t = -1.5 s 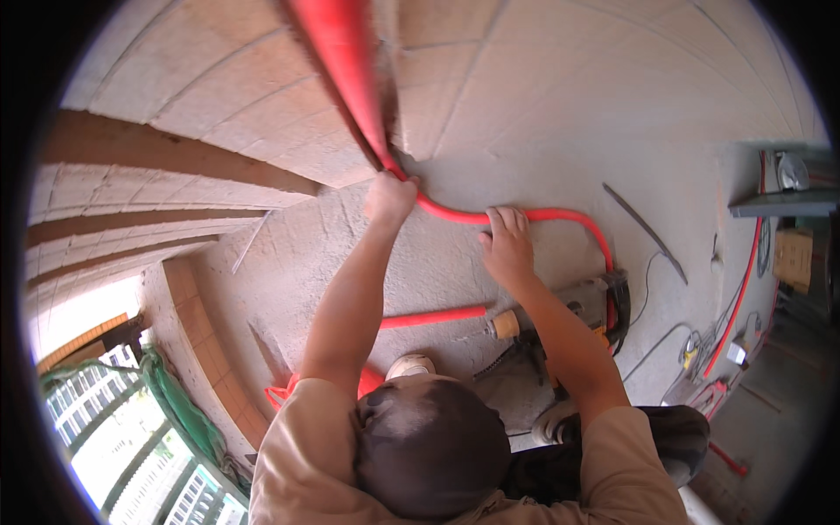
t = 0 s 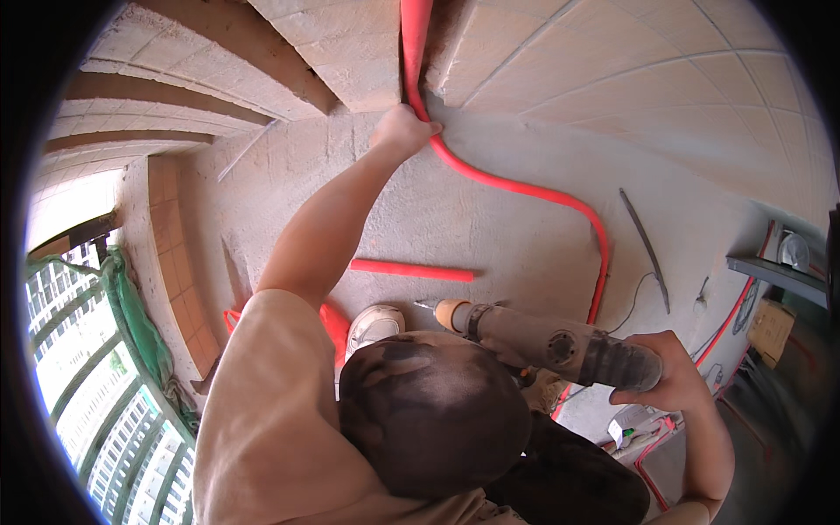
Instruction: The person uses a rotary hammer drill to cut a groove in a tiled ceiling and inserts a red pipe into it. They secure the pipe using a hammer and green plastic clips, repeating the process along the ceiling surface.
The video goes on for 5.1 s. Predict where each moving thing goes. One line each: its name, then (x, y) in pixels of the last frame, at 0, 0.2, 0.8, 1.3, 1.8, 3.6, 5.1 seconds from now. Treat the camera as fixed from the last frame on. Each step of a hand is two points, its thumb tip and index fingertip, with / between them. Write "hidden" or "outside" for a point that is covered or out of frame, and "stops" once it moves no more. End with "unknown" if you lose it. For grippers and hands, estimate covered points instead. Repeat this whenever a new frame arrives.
grey and orange rotary hammer drill: (551, 352) (533, 368) (571, 295) (495, 196) (348, 202) (495, 255) (598, 346)
long bent red pipe: (479, 177) (484, 177) (466, 168) (467, 169) (472, 170) (456, 160) (497, 182)
left hand: (436, 127)/(414, 125) (438, 130)/(417, 128) (447, 128)/(424, 128) (452, 128)/(429, 129) (452, 126)/(433, 123) (448, 129)/(430, 130) (479, 187)/(489, 176)
right hand: (610, 406)/(616, 364) (588, 448)/(604, 399) (680, 403)/(710, 324) (659, 267)/(673, 245) (663, 281)/(672, 264) (657, 388)/(690, 325) (623, 415)/(641, 381)

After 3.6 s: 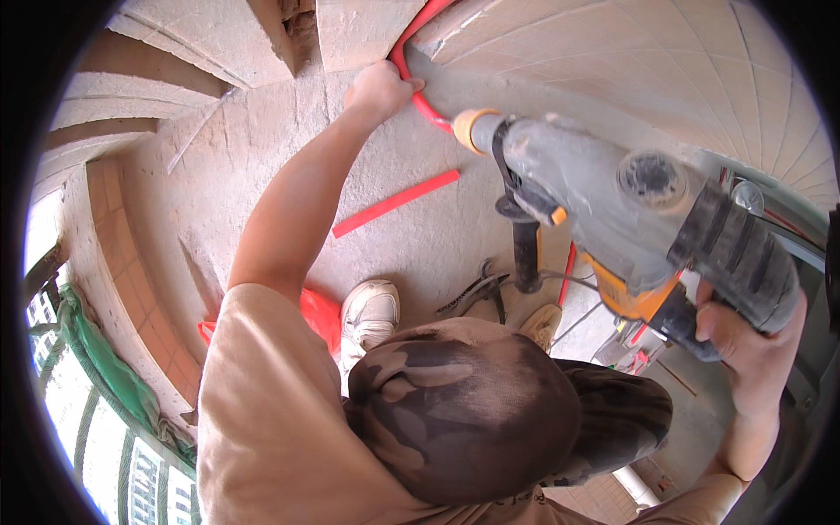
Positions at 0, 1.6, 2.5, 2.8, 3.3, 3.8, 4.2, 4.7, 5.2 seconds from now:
grey and orange rotary hammer drill: (630, 223) (625, 288) (652, 269) (667, 229) (648, 211) (648, 210) (643, 200) stops
long bent red pipe: (434, 118) (463, 138) (472, 143) (472, 141) (477, 145) stops
left hand: (419, 87)/(396, 89) (453, 144)/(464, 132) (466, 151)/(475, 137) stops
right hand: (702, 317)/(714, 266) (641, 347)/(651, 315) (679, 347)/(689, 306) (719, 276)/(724, 257) (709, 235)/(712, 220) (701, 221)/(702, 207) (689, 200)/(698, 192) (681, 197)/(687, 189) (676, 198)/(679, 197)

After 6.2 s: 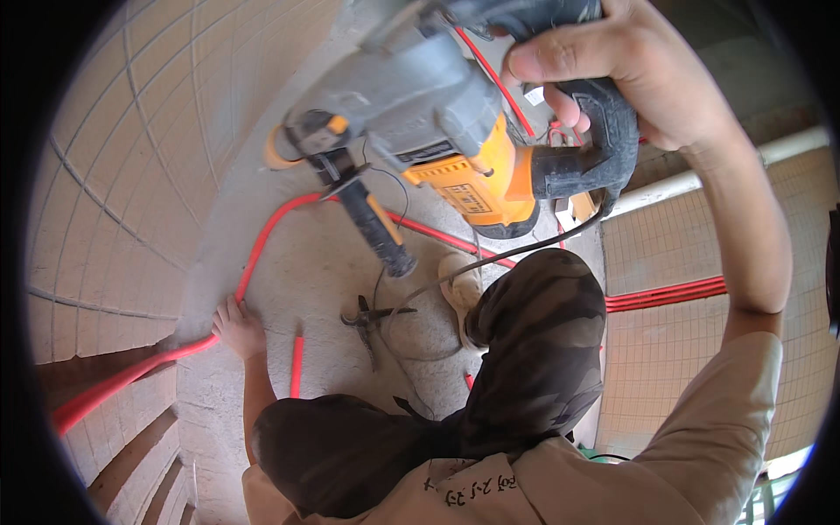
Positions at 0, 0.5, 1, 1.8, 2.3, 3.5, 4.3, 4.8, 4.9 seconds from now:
grey and orange rotary hammer drill: (440, 125) (519, 237) (497, 254) stops
wooden-handled hammer: hidden hidden hidden hidden hidden (445, 488) (263, 310) (322, 204) (320, 187)
left hand: (243, 302)/(232, 293) (231, 312)/(215, 300) (188, 303)/(178, 289) (243, 352)/(210, 327) (271, 451)/(247, 448) (444, 468)/(442, 472) (554, 403)/(554, 402) (566, 418)/(573, 411) (564, 411)/(564, 407)
right hand: (521, 67)/(513, 68) (549, 239)/(549, 240) (514, 284)/(511, 289) (534, 182)/(539, 185) (537, 153)/(544, 146) (363, 481)/(366, 516) (271, 306)/(265, 288) (337, 207)/(333, 188) (335, 195)/(332, 176)

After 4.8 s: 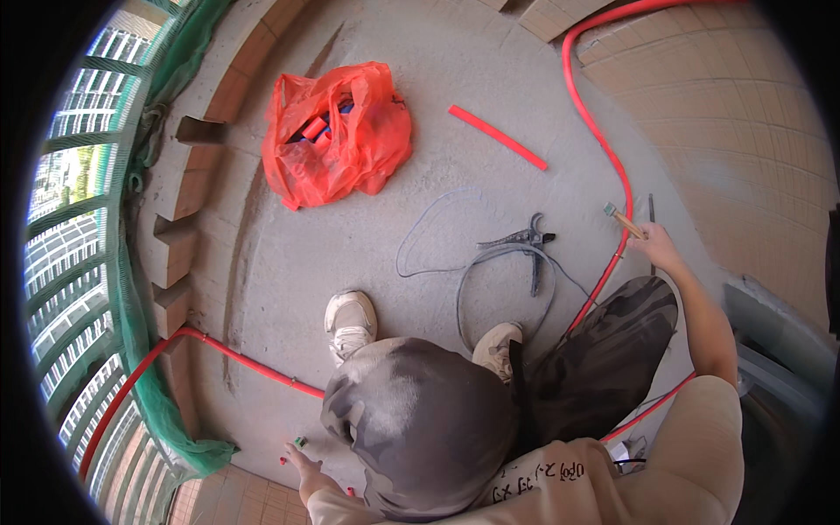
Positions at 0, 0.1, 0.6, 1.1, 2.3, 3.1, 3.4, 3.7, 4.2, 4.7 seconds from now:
long bent red pipe: (597, 134) (597, 134) (597, 134) (597, 134) (597, 134) (603, 147) stops
wooden-handled hammer: (634, 230) (645, 231) (592, 216) (616, 239) (584, 215) (600, 195) (602, 196) (604, 188) (608, 183) (622, 195)
strip of green plastic plugs: (299, 442) (303, 443) (315, 164) (597, 156) (559, 173) stops
single green plastic plug: hidden hidden hidden hidden (595, 106) (590, 149) (593, 148) stops
left hand: (284, 441)/(287, 449) (292, 440)/(294, 440) (299, 197)/(292, 166) (584, 162)/(591, 147) (586, 111)/(596, 109) (589, 145)/(596, 146) (593, 147)/(599, 146) (590, 146)/(618, 145) (588, 144)/(623, 136) (582, 138)/(612, 128)
right hand: (628, 243)/(641, 242) (637, 243)/(650, 244) (570, 220)/(572, 195) (592, 164)/(579, 157) (575, 246)/(584, 237) (579, 210)/(590, 211) (581, 212)/(594, 210) (587, 209)/(603, 204) (594, 207)/(614, 198) (602, 206)/(629, 198)

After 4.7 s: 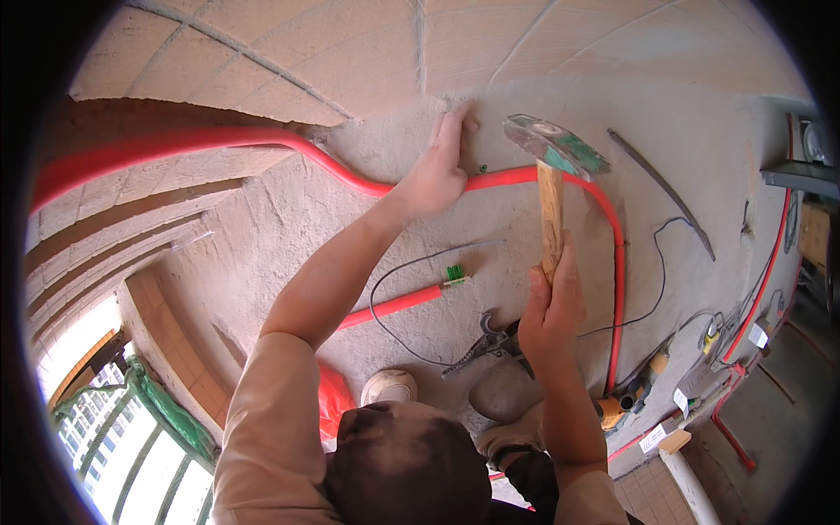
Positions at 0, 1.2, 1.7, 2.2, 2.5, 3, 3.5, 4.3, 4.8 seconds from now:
long bent red pipe: (470, 182) (466, 166) stops
wooden-handled hammer: (551, 217) (552, 339) stops
white cardboard box with brown flap: (664, 438) (664, 438) (664, 438) (664, 438) (664, 438) (664, 438) (664, 438) (641, 419) (640, 422)
left hand: (450, 172)/(470, 111) (400, 127)/(426, 106) (303, 126)/(308, 99) (377, 265)/(378, 241) (394, 286)/(405, 267) (356, 249)/(371, 232) (286, 204)/(299, 185) (293, 181)/(311, 156) (382, 299)/(384, 264)
right hand: (531, 270)/(558, 228) (636, 420)/(644, 409) (677, 418)/(679, 414) (676, 390)/(681, 393) (675, 410)/(678, 412) (618, 419)/(616, 420) (672, 404)/(677, 399) (637, 425)/(636, 424) (648, 428)/(642, 430)

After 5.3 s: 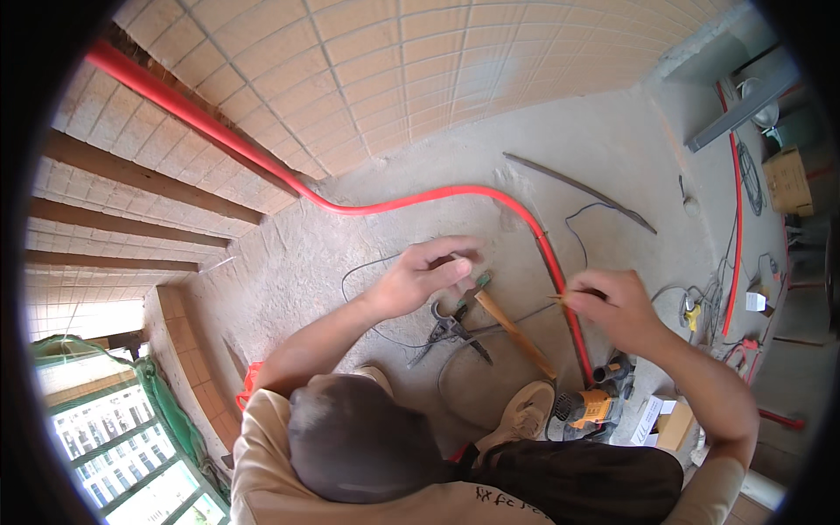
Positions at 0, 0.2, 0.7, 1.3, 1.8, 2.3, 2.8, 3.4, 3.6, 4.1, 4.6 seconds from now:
long bent red pipe: (400, 202) (400, 202) (400, 202) (400, 202) (411, 205) (413, 205) (424, 201) (412, 205) stops
wooden-handled hammer: (509, 328) (509, 328) (509, 328) (505, 313) (475, 250) (474, 264) (473, 239) (445, 217) (461, 203) (447, 216) (455, 233)
small brass pipe clip: (556, 298) (460, 250) (419, 234) (422, 195) (417, 197) (415, 201) (421, 202) stops
small brass pipe clip: hidden (475, 244) (460, 229) (465, 232) (465, 232) (465, 232) (465, 232) (465, 232) (465, 232) hidden hidden
left hand: (467, 267)/(478, 254) (455, 251)/(461, 245) (417, 230)/(421, 220) (414, 194)/(418, 192) (413, 197)/(419, 194) (413, 201)/(420, 195) (423, 209)/(426, 188) (426, 211)/(406, 164) (427, 212)/(405, 163) (412, 221)/(413, 206) (414, 218)/(413, 201)
right hand: (578, 301)/(581, 305) (470, 254)/(477, 257) (463, 239)/(467, 215) (503, 322)/(510, 310) (477, 258)/(471, 264) (470, 277)/(469, 272) (467, 253)/(472, 239) (451, 241)/(459, 221) (455, 235)/(463, 214) (455, 241)/(460, 214) (471, 258)/(470, 231)

